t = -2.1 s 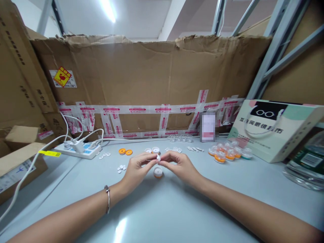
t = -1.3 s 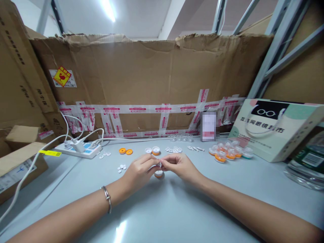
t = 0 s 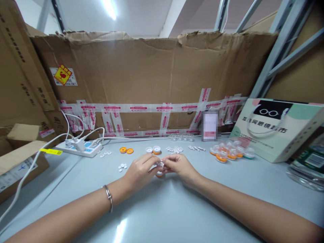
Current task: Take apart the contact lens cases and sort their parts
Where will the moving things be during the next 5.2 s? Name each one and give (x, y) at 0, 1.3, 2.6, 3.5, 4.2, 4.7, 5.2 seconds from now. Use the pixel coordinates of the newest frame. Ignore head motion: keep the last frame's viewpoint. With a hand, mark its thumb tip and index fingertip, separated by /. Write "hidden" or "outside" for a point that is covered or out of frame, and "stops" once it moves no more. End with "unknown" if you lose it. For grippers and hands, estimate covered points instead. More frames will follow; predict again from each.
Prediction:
white round cup: (160, 173) (160, 173) (161, 170) (146, 147) (150, 147) stops
left hand: (161, 166)/(161, 165) (159, 161)/(157, 162) (164, 181)/(157, 172) (159, 179)/(158, 173) (159, 173)/(160, 169) (157, 173)/(158, 177) (133, 162)/(135, 166)
right hand: (160, 162)/(160, 164) (162, 161)/(162, 160) (161, 178)/(161, 166) (148, 151)/(144, 145) (159, 182)/(159, 169) stops

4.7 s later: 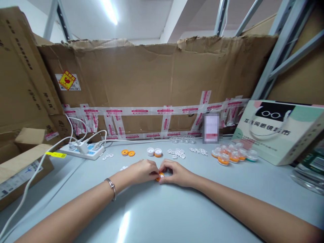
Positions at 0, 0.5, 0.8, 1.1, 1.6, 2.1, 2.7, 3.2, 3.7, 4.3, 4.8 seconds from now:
left hand: (158, 177)/(159, 180) (134, 165)/(136, 169) (127, 166)/(129, 172) (146, 167)/(148, 172) (161, 176)/(161, 180) (143, 164)/(144, 168) unknown

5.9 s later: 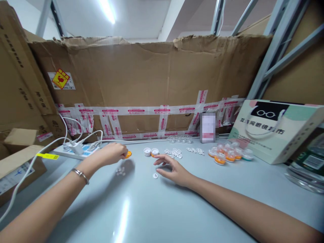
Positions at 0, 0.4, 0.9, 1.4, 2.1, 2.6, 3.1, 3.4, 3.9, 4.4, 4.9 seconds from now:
clear dome lid: (220, 157) (220, 157) (220, 157) (220, 157) (220, 157) (213, 160) (158, 169) (157, 171) stops
orange round cup: (220, 161) (220, 161) (220, 161) (220, 161) (220, 161) (212, 165) (158, 177) stops
left hand: (124, 156)/(124, 161) (125, 156)/(124, 161) (154, 176)/(157, 179) (110, 155)/(112, 158) (100, 159)/(104, 159) (120, 146)/(116, 148) (160, 188)/(154, 176) (160, 181)/(154, 178) (159, 184)/(157, 179) (163, 186)/(157, 177) (161, 184)/(157, 178)
right hand: (158, 171)/(154, 158) (158, 169)/(154, 161) (159, 163)/(156, 159) (162, 158)/(159, 156) (209, 145)/(212, 145) (213, 162)/(213, 158) (153, 177)/(157, 170) (152, 178)/(158, 173) (157, 185)/(155, 174) (158, 179)/(156, 162) (158, 181)/(157, 161)

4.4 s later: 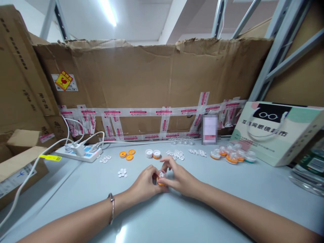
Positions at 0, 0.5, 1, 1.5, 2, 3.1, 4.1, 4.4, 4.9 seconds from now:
clear dome lid: (161, 175) (163, 175) (162, 175) (163, 175) (162, 176) (167, 140) hidden hidden hidden
left hand: (167, 188)/(161, 179) (164, 186)/(161, 180) (164, 187)/(160, 180) (163, 186)/(160, 181) (164, 187)/(160, 181) (165, 191)/(162, 183) (165, 188)/(163, 174) stops
right hand: (163, 182)/(160, 164) (162, 184)/(161, 163) (161, 185)/(159, 170) (162, 182)/(157, 175) (164, 181)/(159, 178) (166, 143)/(164, 138) (161, 183)/(161, 181) (163, 180)/(161, 180) (163, 178)/(161, 177)

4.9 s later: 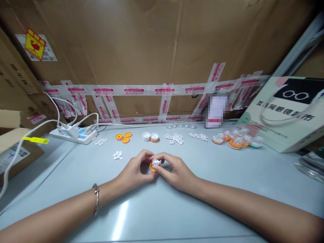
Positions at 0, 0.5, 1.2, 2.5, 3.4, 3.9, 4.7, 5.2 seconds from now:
white lens holder stem: (156, 163) (156, 158) (154, 164) (155, 165) (155, 166) (156, 168) (144, 154) (151, 156)
white lens basket cover: hidden (156, 158) (154, 164) (155, 165) (156, 166) (157, 168) (176, 139) hidden
left hand: (156, 173)/(155, 161) (153, 162)/(159, 157) (150, 165)/(159, 159) (148, 164)/(157, 161) (150, 167)/(158, 163) (151, 170)/(159, 165) (143, 158)/(151, 151) (147, 158)/(149, 156)
right hand: (155, 167)/(152, 165) (154, 163)/(160, 157) (154, 161)/(151, 162) (154, 161)/(147, 163) (154, 165)/(146, 166) (153, 166)/(155, 165) (178, 141)/(177, 142) (158, 153)/(157, 153)

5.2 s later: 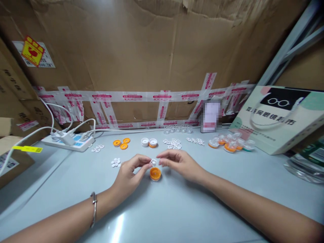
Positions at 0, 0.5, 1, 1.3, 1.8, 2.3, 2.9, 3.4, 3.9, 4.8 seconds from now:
orange round cup: (155, 173) (155, 173) (155, 173) (155, 173) (155, 173) (155, 173) (155, 173) (155, 173) (157, 174) (154, 155)
white lens holder stem: (153, 162) (156, 166) (157, 169) (157, 168) (157, 169) (152, 166) (153, 167) (197, 142) hidden hidden
white lens basket cover: (153, 162) (156, 166) (157, 169) (158, 168) (159, 166) (173, 145) hidden hidden hidden hidden
left hand: (149, 164)/(151, 162) (154, 171)/(159, 164) (153, 170)/(159, 167) (152, 170)/(159, 167) (153, 172)/(160, 167) (149, 170)/(155, 163) (153, 172)/(157, 163) (152, 173)/(154, 155) (157, 183)/(154, 172) (154, 185)/(154, 175)
right hand: (161, 159)/(159, 159) (155, 172)/(156, 166) (155, 170)/(155, 167) (155, 169)/(156, 168) (157, 167)/(158, 166) (175, 144)/(172, 146) (152, 168)/(152, 169) (199, 141)/(196, 143) (158, 181)/(159, 170) (155, 158)/(155, 150)

